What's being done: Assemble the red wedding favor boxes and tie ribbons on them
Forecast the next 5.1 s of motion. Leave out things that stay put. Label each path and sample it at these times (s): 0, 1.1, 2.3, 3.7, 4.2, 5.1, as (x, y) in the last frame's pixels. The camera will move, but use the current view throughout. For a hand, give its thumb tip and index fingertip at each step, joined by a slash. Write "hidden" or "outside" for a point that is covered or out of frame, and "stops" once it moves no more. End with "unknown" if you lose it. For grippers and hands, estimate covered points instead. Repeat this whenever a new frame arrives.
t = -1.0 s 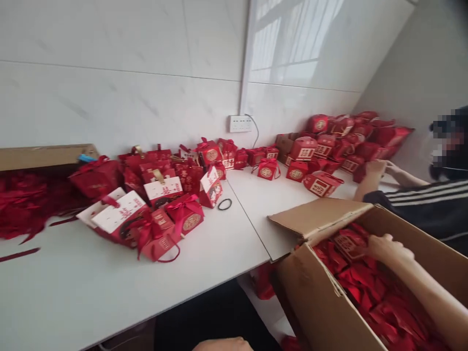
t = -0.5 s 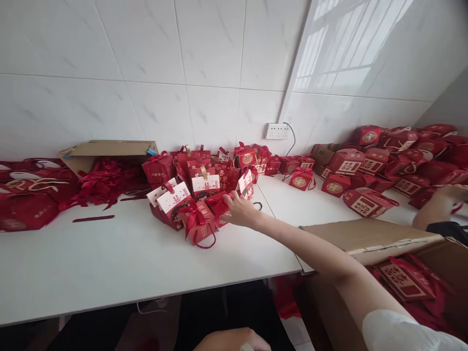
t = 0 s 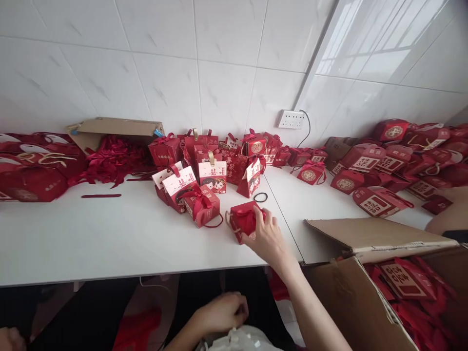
red favor box with bow and gold rope handles: (245, 220) (244, 237) (306, 252) (305, 248) (322, 256) (313, 253)
right hand: (242, 230)/(251, 205) (264, 228)/(265, 218) (327, 240)/(299, 231) (318, 261)/(360, 233) (335, 268)/(374, 237) (330, 269)/(425, 250)

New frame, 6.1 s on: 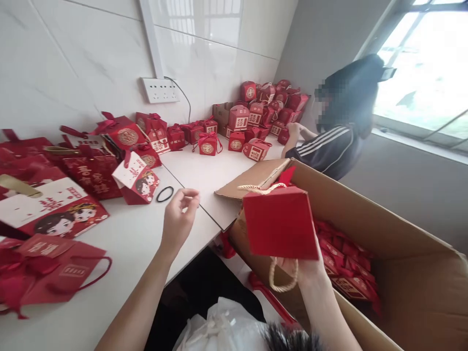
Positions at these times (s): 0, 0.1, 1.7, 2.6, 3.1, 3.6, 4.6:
red favor box with bow and gold rope handles: (280, 224) (298, 226) hidden hidden hidden hidden hidden
red favor box with bow and red cord handles: (50, 271) (50, 271) (50, 271) (122, 263) (127, 253) (207, 217) hidden
left hand: (198, 196)/(198, 196) (216, 201)/(217, 201) (30, 285)/(4, 282) (69, 271)/(78, 275) (45, 298)/(68, 293) (153, 259)/(159, 259) (251, 263)/(251, 275)
right hand: (301, 214)/(275, 212) (309, 216)/(286, 217) unknown

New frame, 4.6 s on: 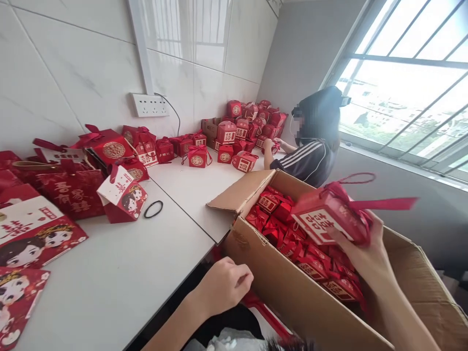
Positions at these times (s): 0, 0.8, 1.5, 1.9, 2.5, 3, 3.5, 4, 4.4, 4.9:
red favor box with bow and red cord handles: hidden (314, 216) (328, 226) (307, 226) hidden hidden hidden hidden (307, 229) (307, 229)
red and white favor box with cartoon couple faces: (16, 304) (16, 304) (16, 304) (16, 304) (16, 304) (61, 299) (121, 286) (122, 288) (156, 261) (231, 249)
left hand: (249, 276)/(249, 289) (282, 258)/(289, 231) (300, 285)/(307, 273) (302, 290)/(306, 274) (110, 260)/(99, 248) outside (70, 299)/(79, 294) (84, 274)/(89, 272) (104, 275)/(98, 245) (207, 260)/(197, 223)

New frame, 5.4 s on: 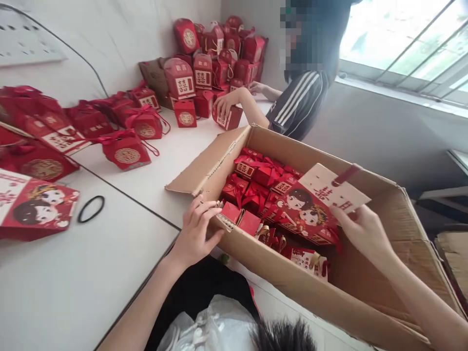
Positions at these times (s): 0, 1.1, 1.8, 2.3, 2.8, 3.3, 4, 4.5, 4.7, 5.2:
red and white favor box with cartoon couple faces: (316, 205) (315, 256) (271, 240) hidden hidden hidden hidden hidden hidden hidden
red and white favor box with bride and groom: outside outside outside outside outside (59, 322) (75, 316) (75, 315) (76, 316) (76, 321)
left hand: (219, 227)/(220, 210) (219, 226)/(219, 210) (220, 227)/(220, 211) (206, 232)/(205, 214) unknown
right hand: (330, 205)/(326, 204) (302, 229)/(301, 228) (268, 215)/(270, 224) unknown

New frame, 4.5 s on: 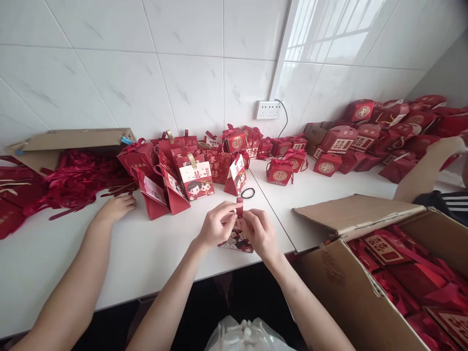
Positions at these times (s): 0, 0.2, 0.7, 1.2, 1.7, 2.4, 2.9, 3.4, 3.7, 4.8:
red and white favor box with bride and groom: (237, 234) (238, 234) (239, 235) (242, 237) (246, 235) (252, 225) (290, 235) (406, 264) outside hidden
left hand: (236, 214)/(244, 206) (236, 216)/(245, 206) (235, 215)/(246, 204) (238, 216)/(249, 203) (240, 216)/(250, 201) (239, 236)/(229, 203) (268, 219)/(269, 210) (371, 317)/(395, 329) (379, 305)/(398, 288) (280, 216)/(280, 200)
right hand: (245, 220)/(239, 214) (247, 217)/(242, 216) (245, 217)/(240, 218) (247, 215)/(245, 220) (249, 214)/(247, 218) (267, 216)/(262, 212) (290, 224)/(278, 225) outside/(403, 262) outside unknown

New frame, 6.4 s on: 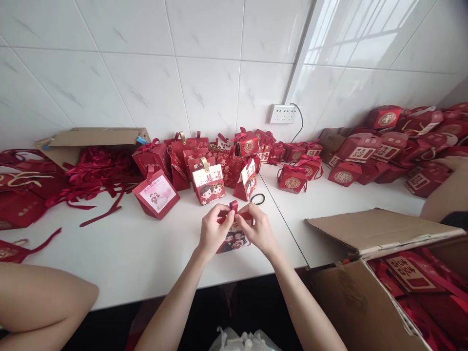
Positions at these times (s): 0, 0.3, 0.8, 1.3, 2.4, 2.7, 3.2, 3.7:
red triangular favor box with wedding couple: (234, 232) (234, 233) (233, 232) (232, 232) (262, 229) (259, 221) (269, 224) (274, 229)
left hand: (232, 210)/(231, 213) (232, 210)/(230, 207) (231, 217)/(237, 209) (231, 216)/(232, 207) (258, 247)/(247, 210) (257, 225)/(236, 194) (251, 207)/(255, 211) (259, 213)/(261, 211)
right hand: (237, 215)/(240, 219) (239, 215)/(240, 219) (241, 217)/(238, 219) (239, 216)/(238, 218) (279, 217)/(274, 215) (288, 221)/(279, 214) (304, 222)/(294, 224) (312, 221)/(297, 226)

